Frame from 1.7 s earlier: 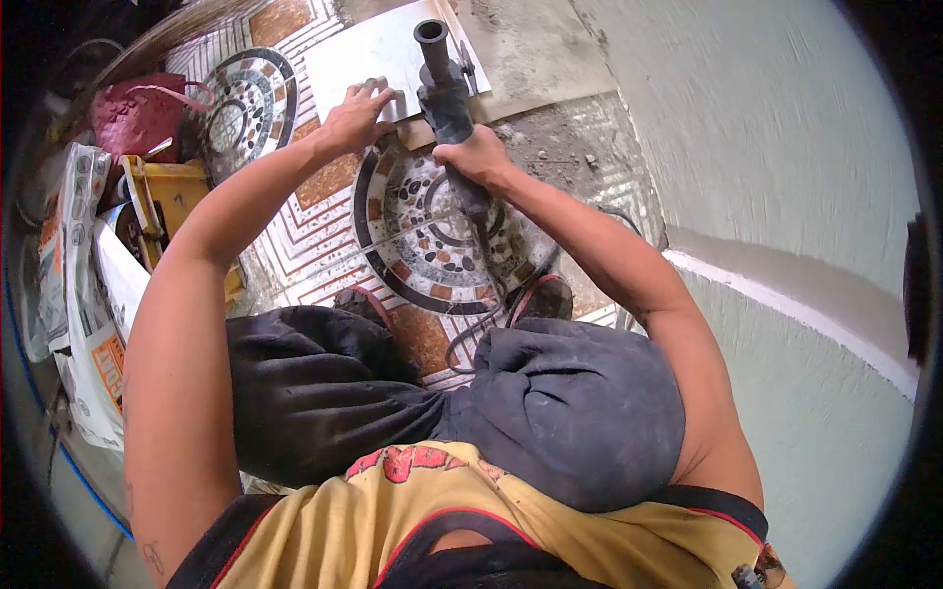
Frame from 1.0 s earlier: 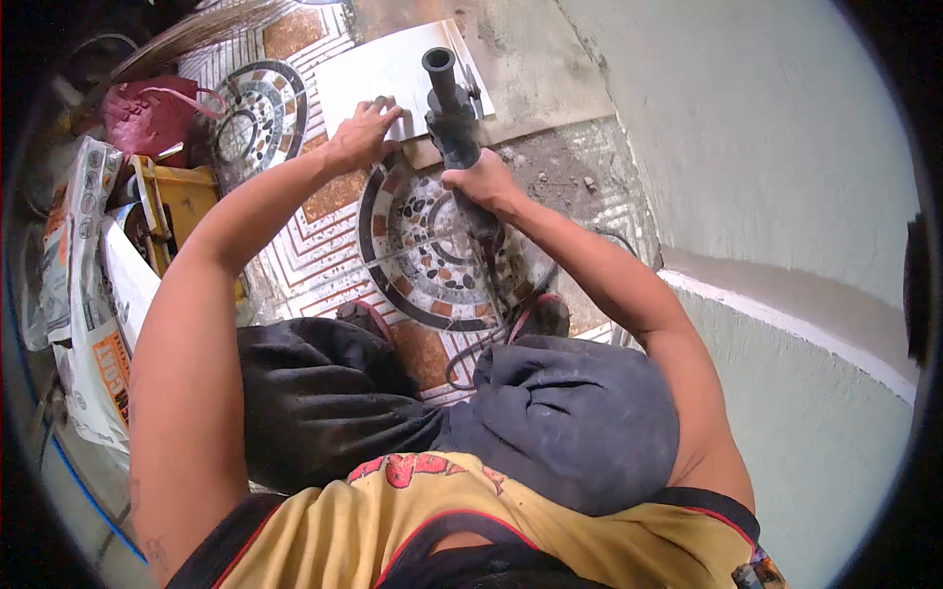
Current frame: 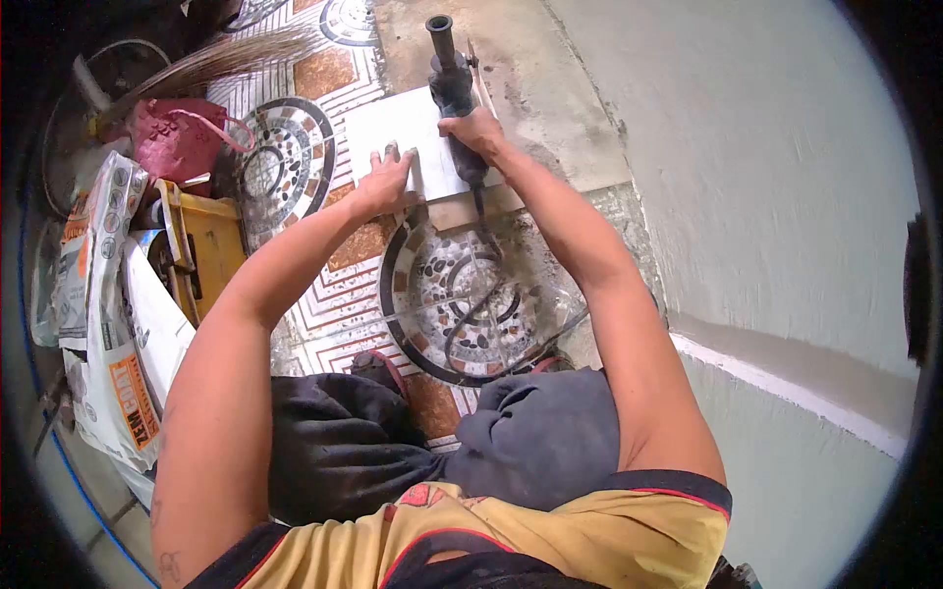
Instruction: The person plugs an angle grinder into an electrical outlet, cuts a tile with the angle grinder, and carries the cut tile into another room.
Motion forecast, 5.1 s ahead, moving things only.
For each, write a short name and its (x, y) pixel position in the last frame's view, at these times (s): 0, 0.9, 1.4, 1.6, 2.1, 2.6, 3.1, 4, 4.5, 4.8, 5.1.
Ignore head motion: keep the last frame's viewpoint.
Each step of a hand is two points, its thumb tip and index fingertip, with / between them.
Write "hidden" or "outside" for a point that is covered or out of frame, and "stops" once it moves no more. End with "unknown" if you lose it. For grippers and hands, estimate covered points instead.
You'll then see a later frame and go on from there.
black angle grinder: (461, 118) (458, 118) (462, 125) (465, 135) (470, 146) (465, 140) (458, 118) stops
left hand: (418, 202)/(409, 149) (418, 203)/(411, 150) (418, 202)/(411, 149) (418, 201)/(411, 149) (443, 120)/(477, 142) (420, 180)/(422, 131) (419, 216)/(420, 149) unknown
right hand: (439, 131)/(455, 132) (440, 131)/(454, 133) (442, 140)/(457, 143) (443, 151)/(458, 154) (455, 161)/(451, 163) (444, 156)/(461, 154) (436, 137)/(456, 136) stops

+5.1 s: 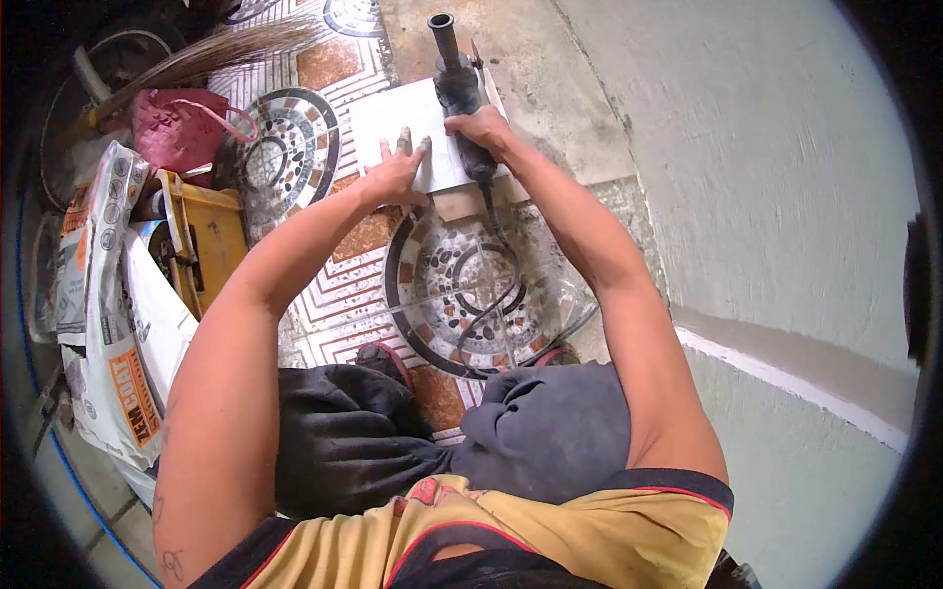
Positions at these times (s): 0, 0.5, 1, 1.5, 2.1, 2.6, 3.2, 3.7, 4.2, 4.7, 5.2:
black angle grinder: (466, 115) (471, 133) (480, 165) (486, 194) (488, 202) (484, 196) (488, 208) (511, 184) (504, 110) (443, 26) (550, 120)
right hand: (446, 129)/(462, 130) (451, 147)/(466, 148) (463, 182)/(476, 178) (471, 210)/(480, 208) (469, 224)/(484, 222) (471, 214)/(482, 212) (469, 229)/(486, 224) (486, 206)/(508, 198) (502, 174)/(534, 135) (509, 241)/(537, 169) (617, 407)/(616, 405)

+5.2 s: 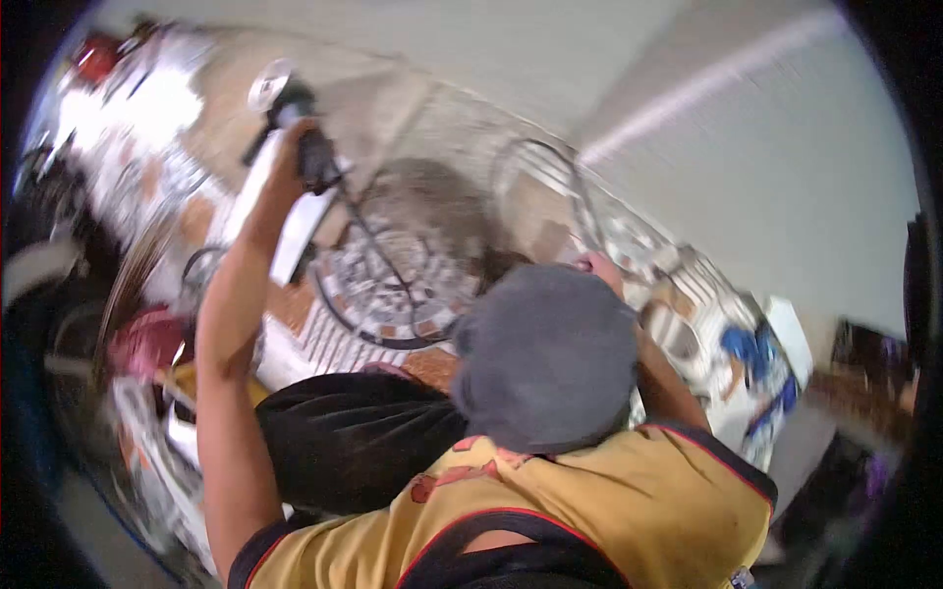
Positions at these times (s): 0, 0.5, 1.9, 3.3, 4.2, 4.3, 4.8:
black angle grinder: (301, 130) (355, 74) (349, 89) stops
black power cord with plug: (508, 155) (508, 155) (508, 155) (526, 131) (460, 147) (428, 181) (395, 96)
left hand: (313, 120)/(318, 128) (376, 62)/(374, 77) (378, 88)/(350, 108) (625, 235)/(613, 247) (417, 74)/(426, 66) (303, 69)/(318, 52) (187, 140)/(197, 133)
right hand: (577, 264)/(578, 263) (653, 285)/(653, 288) (699, 279)/(697, 281) (622, 274)/(625, 280) (435, 62)/(445, 58) (407, 168)/(416, 153) (566, 128)/(568, 121)

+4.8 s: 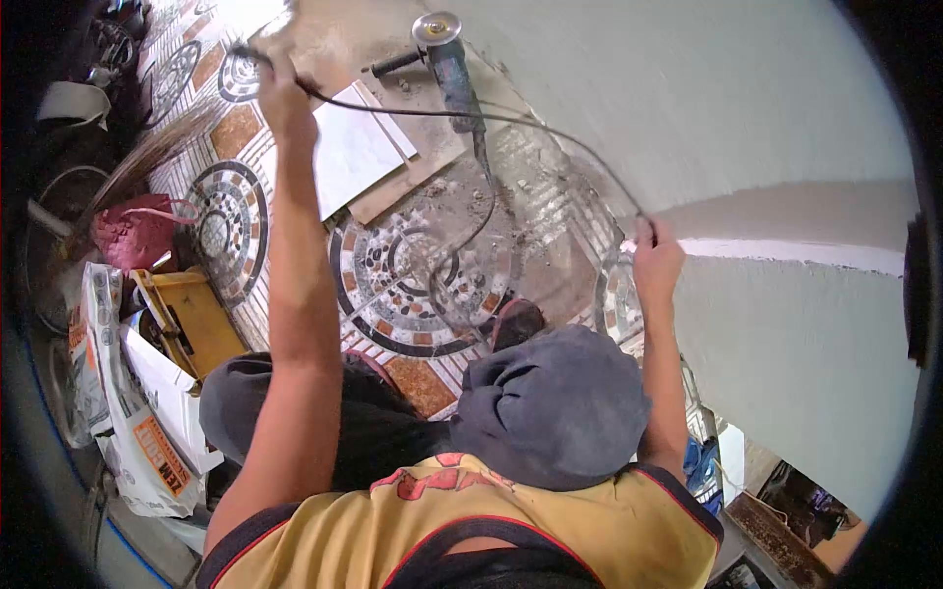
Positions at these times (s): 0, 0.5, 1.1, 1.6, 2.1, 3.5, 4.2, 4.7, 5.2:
white square tile: (348, 152) (348, 152) (348, 152) (330, 159) (330, 159) (249, 80) hidden hidden hidden
black power cord with plug: (508, 121) (552, 135) (548, 187) (557, 171) (551, 165) (551, 165) (551, 165) hidden hidden
left hand: (283, 53)/(294, 50) (564, 222)/(581, 215) (532, 175)/(544, 166) (275, 197)/(267, 200) (293, 183)/(287, 187) (243, 84)/(236, 97) unknown
right hand: (641, 225)/(643, 218) (585, 72)/(585, 55) (537, 269)/(540, 261) (583, 232)/(587, 215) (447, 118)/(479, 95) (567, 270)/(571, 277) outside unknown

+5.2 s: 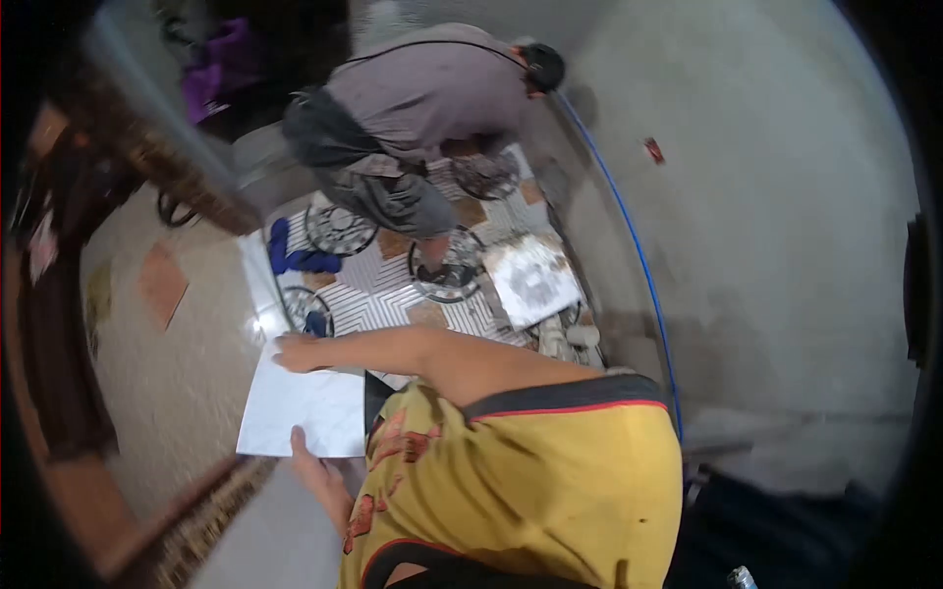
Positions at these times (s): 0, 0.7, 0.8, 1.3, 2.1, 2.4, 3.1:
white square tile: (304, 405) (189, 349) (194, 343) (210, 323) (237, 327) (243, 331) (259, 315)
left hand: (301, 429)/(302, 423) (175, 366)/(184, 371) (178, 358)/(187, 365) (184, 331)/(195, 332) (212, 335)/(218, 336) (216, 341)/(222, 338) (249, 324)/(245, 322)
right hand: (276, 360)/(282, 348) (404, 298)/(413, 297) (484, 264)/(488, 265) (627, 181)/(645, 174) (632, 171)/(638, 174) (637, 174)/(644, 168) (528, 285)/(529, 289)

